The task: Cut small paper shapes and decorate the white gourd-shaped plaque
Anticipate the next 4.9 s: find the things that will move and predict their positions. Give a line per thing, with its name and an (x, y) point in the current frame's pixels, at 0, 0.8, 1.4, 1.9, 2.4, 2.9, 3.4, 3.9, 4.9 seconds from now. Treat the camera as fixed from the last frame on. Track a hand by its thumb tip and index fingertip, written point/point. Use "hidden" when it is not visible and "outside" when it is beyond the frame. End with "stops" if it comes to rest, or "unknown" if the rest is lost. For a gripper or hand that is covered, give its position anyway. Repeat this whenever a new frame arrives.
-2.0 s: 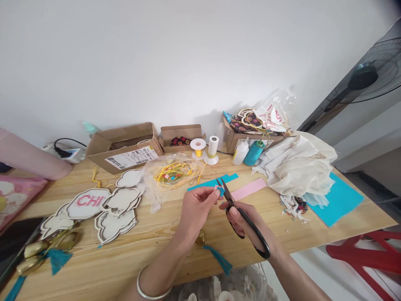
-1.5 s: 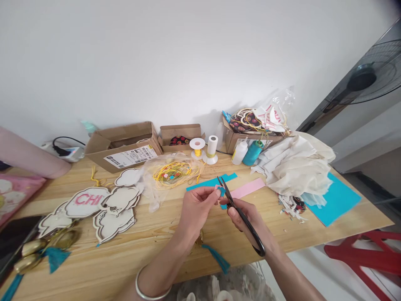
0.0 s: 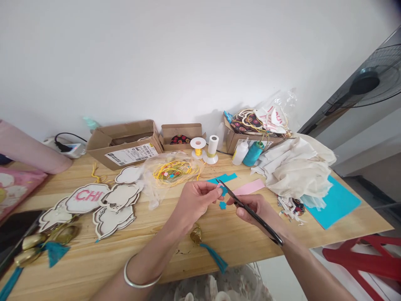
black scissors: (246, 208) (248, 208) (240, 211) (239, 212) (242, 211) (249, 211) (248, 211) (251, 211) (253, 212)
small blue and pink paper cutout: (223, 191) (224, 191) (224, 190) (224, 190) (224, 191) (226, 193) (228, 194) stops
left hand: (226, 190)/(226, 191) (226, 191)/(226, 194) (226, 189)/(226, 193) (226, 188)/(226, 193) (225, 189)/(226, 195) (230, 192)/(228, 193) (229, 191)/(229, 197) (230, 192)/(231, 196) (229, 195)/(231, 201)
right hand: (235, 209)/(228, 210) (238, 210)/(229, 211) (237, 210)/(224, 210) (233, 209)/(223, 208) (234, 209)/(227, 210) (241, 213)/(232, 212) (247, 215)/(234, 213) (244, 214)/(235, 212) (251, 218)/(236, 213)

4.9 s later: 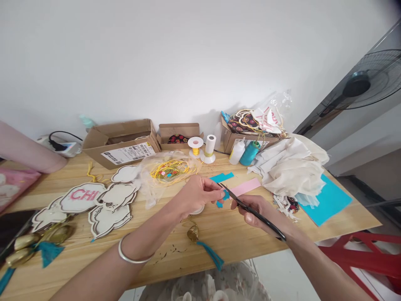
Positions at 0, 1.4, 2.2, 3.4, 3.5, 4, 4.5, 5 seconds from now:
black scissors: (248, 209) (245, 209) (247, 208) (242, 197) (243, 198) (242, 200) (235, 213) (232, 207)
small blue and pink paper cutout: (226, 194) (225, 193) (224, 194) (224, 197) (224, 195) (217, 188) (212, 181) (218, 186)
left hand: (225, 193)/(228, 199) (225, 192)/(225, 197) (224, 193)/(225, 198) (226, 195)/(225, 200) (226, 194)/(225, 197) (218, 186)/(219, 189) (213, 181)/(213, 180) (220, 185)/(221, 186)
right hand: (246, 215)/(232, 211) (243, 210)/(230, 212) (238, 214)/(232, 211) (223, 198)/(228, 184) (224, 195)/(229, 183) (232, 202)/(226, 190) (228, 209)/(219, 213) (225, 200)/(215, 201)

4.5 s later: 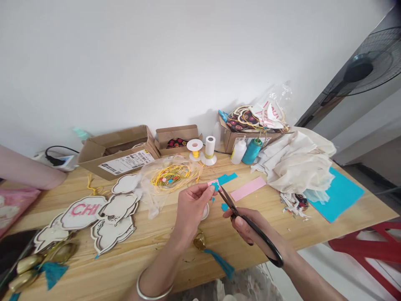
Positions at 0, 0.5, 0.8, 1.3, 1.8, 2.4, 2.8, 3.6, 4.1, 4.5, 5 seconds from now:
black scissors: (242, 219) (238, 213) (241, 212) (245, 211) (248, 208) (249, 207) (240, 209) (234, 210) (233, 211) (236, 211) (240, 211)
small blue and pink paper cutout: (215, 186) (222, 191) (222, 191) (223, 191) (224, 192) (227, 190) (227, 185) (225, 184) stops
left hand: (215, 186)/(216, 184) (223, 190)/(225, 190) (225, 190)/(226, 190) (223, 191)/(226, 193) (225, 191)/(226, 195) (228, 191)/(229, 194) (230, 186)/(230, 189) stops
right hand: (235, 216)/(225, 219) (230, 207)/(220, 206) (230, 209)/(222, 207) (230, 212)/(226, 208) (235, 212)/(229, 210) (240, 210)/(229, 209) (237, 206)/(224, 206) (230, 203)/(224, 211) (229, 203)/(225, 214) unknown

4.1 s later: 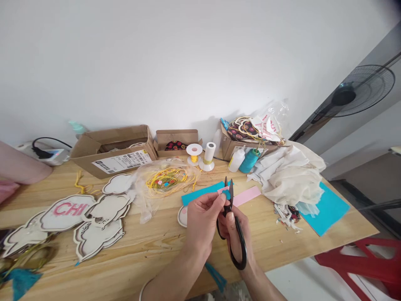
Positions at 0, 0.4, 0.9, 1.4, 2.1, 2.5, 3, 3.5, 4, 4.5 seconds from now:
black scissors: (231, 220) (234, 220) (238, 220) (244, 219) (250, 221) (254, 220) (257, 221) stops
small blue and pink paper cutout: (225, 192) (225, 193) (224, 194) (225, 196) (227, 200) (231, 202) (232, 203) (232, 206) stops
left hand: (227, 193)/(227, 198) (227, 194)/(227, 198) (228, 195)/(227, 197) (226, 196)/(227, 199) (229, 200)/(229, 206) (232, 201)/(233, 204) (233, 201)/(234, 206) (232, 204)/(235, 212) (231, 206)/(232, 211) (230, 206)/(231, 211)

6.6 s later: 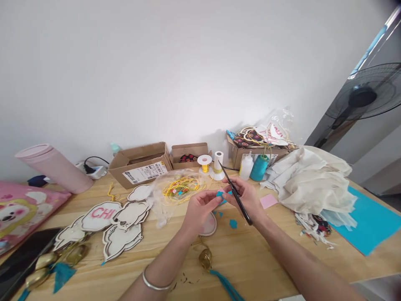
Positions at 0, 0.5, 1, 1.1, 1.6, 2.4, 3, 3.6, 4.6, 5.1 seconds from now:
black scissors: (236, 195) (240, 191) (228, 210) stops
small blue and pink paper cutout: (221, 194) (209, 192) (201, 187) (202, 187) (199, 185) (209, 192) stops
left hand: (223, 197)/(222, 193) (210, 190)/(210, 190) (201, 187)/(201, 185) (202, 187)/(201, 185) (199, 186)/(198, 185) (209, 192)/(209, 190) stops
right hand: (220, 195)/(223, 182) (232, 189)/(224, 188) (221, 204)/(216, 219) (222, 204)/(216, 218) (221, 205)/(217, 220) (218, 204)/(221, 218) (213, 208)/(210, 207) (213, 207)/(209, 207) (214, 208)/(212, 209) (215, 208)/(213, 210)

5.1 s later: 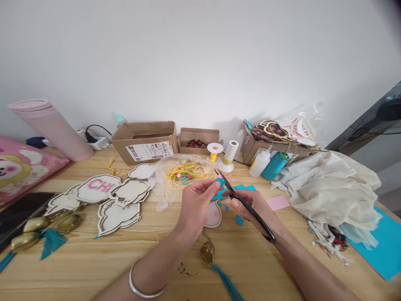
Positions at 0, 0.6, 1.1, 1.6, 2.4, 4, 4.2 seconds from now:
black scissors: (241, 202) (240, 202) (240, 202) (243, 202) (245, 202) (234, 202) (232, 205)
right hand: (229, 199)/(221, 201) (229, 199)/(220, 201) (228, 198)/(221, 200) (229, 203)/(225, 203) (233, 206)/(229, 210) (231, 198)/(222, 206) (230, 197)/(222, 206)

